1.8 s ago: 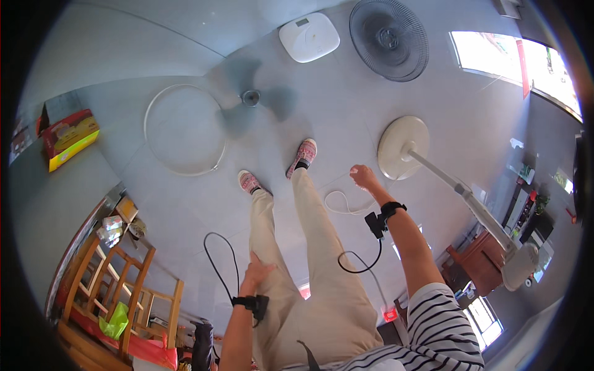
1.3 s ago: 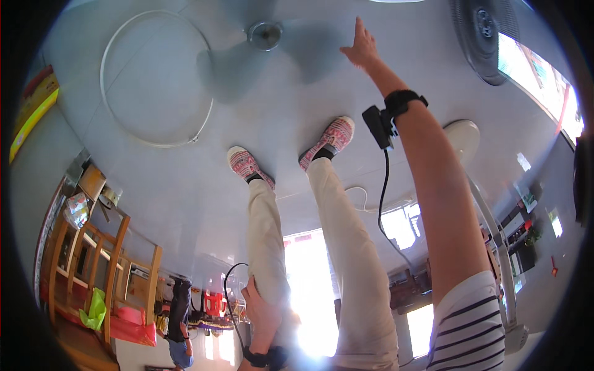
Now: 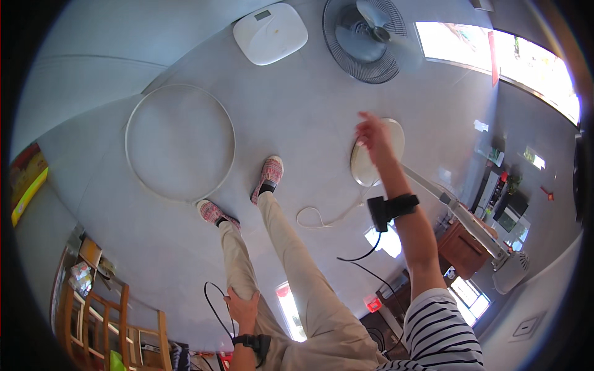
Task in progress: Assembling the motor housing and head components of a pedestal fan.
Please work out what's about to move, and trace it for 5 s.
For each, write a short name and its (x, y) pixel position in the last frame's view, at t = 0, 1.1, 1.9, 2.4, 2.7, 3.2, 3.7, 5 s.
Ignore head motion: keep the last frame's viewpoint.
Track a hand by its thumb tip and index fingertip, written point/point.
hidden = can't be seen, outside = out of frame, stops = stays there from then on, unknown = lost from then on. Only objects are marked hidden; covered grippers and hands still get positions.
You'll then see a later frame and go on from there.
thin white fan guard ring: (180, 144) (179, 147) (318, 128) (396, 63) (384, 49) stops
left hand: (257, 295)/(230, 288) (265, 307)/(235, 299) (226, 292)/(204, 279) (225, 290)/(214, 282) (227, 288)/(216, 283) (184, 254)/(179, 244) (106, 201)/(108, 190) (265, 172)/(244, 165)
right hand: (366, 118)/(357, 118) (237, 147)/(243, 145) (350, 175)/(353, 173) (427, 139)/(418, 139) (380, 156)/(369, 156) (347, 277)/(341, 278) (332, 309)/(330, 302) (369, 272)/(364, 270)

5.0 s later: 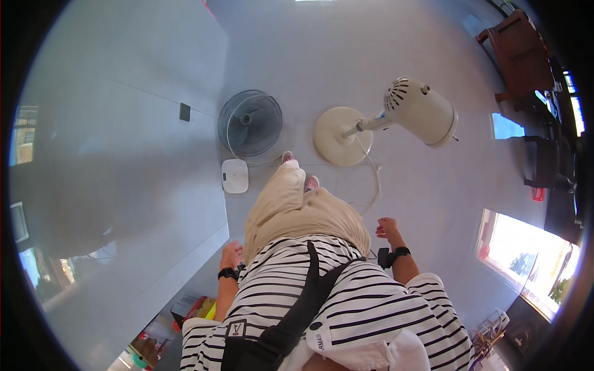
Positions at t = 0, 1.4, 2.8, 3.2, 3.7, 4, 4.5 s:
cream pedestal fan stand with motor: (362, 125) (362, 125) (370, 128) (368, 127) (366, 133) (368, 134) (351, 144)
left hand: (233, 236)/(235, 237) (245, 223)/(247, 221) (242, 121)/(243, 126) (236, 130)/(238, 135) (232, 139)/(234, 143) (236, 119)/(237, 123) (330, 122)/(339, 113)
right hand: (378, 220)/(377, 221) (375, 197)/(373, 197) (393, 134)/(401, 135) (396, 130)/(406, 132) (402, 133)/(413, 138) (395, 130)/(407, 136) (367, 130)/(369, 128)

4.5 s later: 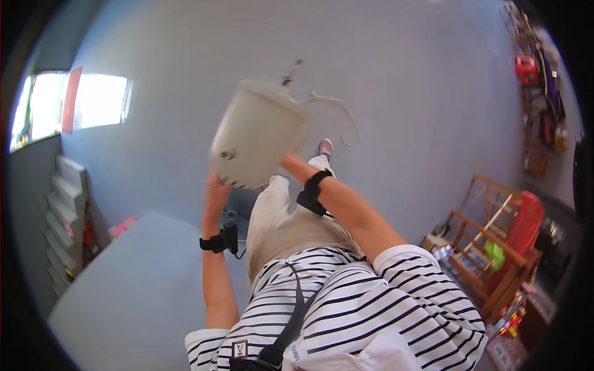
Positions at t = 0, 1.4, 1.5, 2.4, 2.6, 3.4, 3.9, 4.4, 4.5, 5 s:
cream pedestal fan stand with motor: (265, 139) (251, 137) (251, 136) (251, 138) (251, 138) (246, 142) stops
left hand: (233, 178)/(226, 162) (239, 152)/(220, 135) (238, 152)/(220, 134) (238, 153)/(219, 138) stops
right hand: (249, 128)/(248, 122) (257, 158)/(250, 141) (257, 158)/(250, 141) (258, 161)/(250, 143) (259, 153)/(253, 144) (252, 136)/(238, 142) stops

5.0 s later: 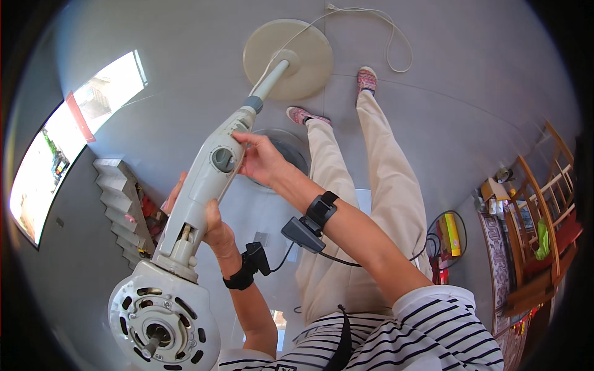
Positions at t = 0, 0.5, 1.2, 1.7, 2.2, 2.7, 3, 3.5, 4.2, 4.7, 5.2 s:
cream pedestal fan stand with motor: (247, 113) (246, 114) (252, 112) (254, 111) (255, 109) (246, 116) (236, 132) (238, 123) (242, 116) stops
left hand: (212, 200)/(181, 183) (213, 196)/(180, 179) (212, 201)/(175, 180) (198, 201)/(175, 185) (206, 205)/(174, 183) (217, 190)/(183, 177) (227, 177)/(196, 168) (256, 171)/(241, 160) (250, 222)/(245, 209) (250, 231)/(249, 223) (239, 223)/(242, 214)
right hand: (235, 131)/(226, 138) (238, 129)/(227, 137) (281, 135)/(277, 131) (326, 140)/(324, 138) (349, 144)/(347, 142) (367, 141)/(364, 139) (422, 107)/(418, 104) (402, 93)/(400, 88) (414, 114)/(414, 110) (317, 148)/(320, 138) (276, 159)/(282, 152)

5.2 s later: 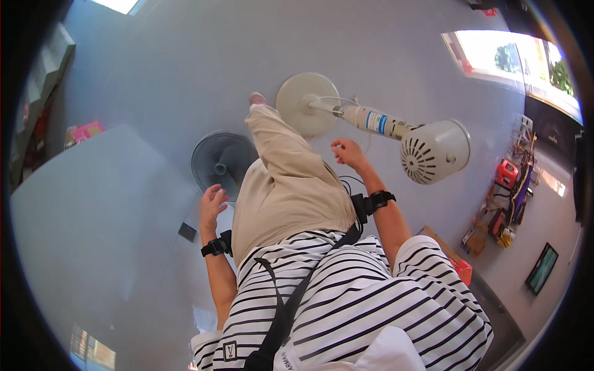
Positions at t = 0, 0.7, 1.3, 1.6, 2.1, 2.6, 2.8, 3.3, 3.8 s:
cream pedestal fan stand with motor: (344, 112) (344, 112) (344, 112) (346, 121) (346, 128) (345, 130) (345, 127) stops
left hand: (220, 190)/(218, 186) (150, 66)/(154, 70) (165, 36)/(165, 45) (150, 72)/(148, 83) (169, 82)/(167, 92) (165, 84)/(164, 95) stops
right hand: (332, 149)/(332, 148) (319, 106)/(315, 109) (335, 138)/(340, 142) (351, 133)/(358, 145) (345, 146)/(350, 153) (351, 157)/(358, 146) (351, 157)/(361, 144) (354, 147)/(363, 157) (360, 163)/(366, 146)

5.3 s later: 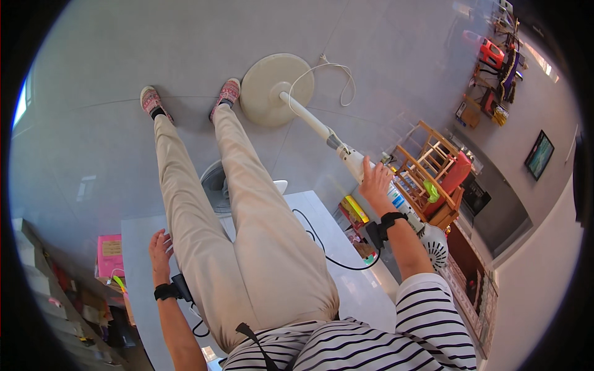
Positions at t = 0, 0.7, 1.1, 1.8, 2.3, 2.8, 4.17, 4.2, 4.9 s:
cream pedestal fan stand with motor: (340, 148) (340, 148) (341, 150) (342, 149) (347, 147) (346, 132) (360, 143) (359, 141) (363, 145)
left hand: (160, 234)/(164, 230) (159, 233)/(163, 229) (158, 234)/(162, 230) (157, 228)/(159, 223) (145, 226)/(146, 220) unknown
right hand: (366, 182)/(368, 158) (360, 187)/(367, 162) (364, 186)/(365, 176) (363, 188)/(372, 165) (361, 173)/(360, 173) (366, 167)/(372, 151) (377, 176)/(377, 171) (375, 177)/(376, 169) (371, 182)/(376, 168)

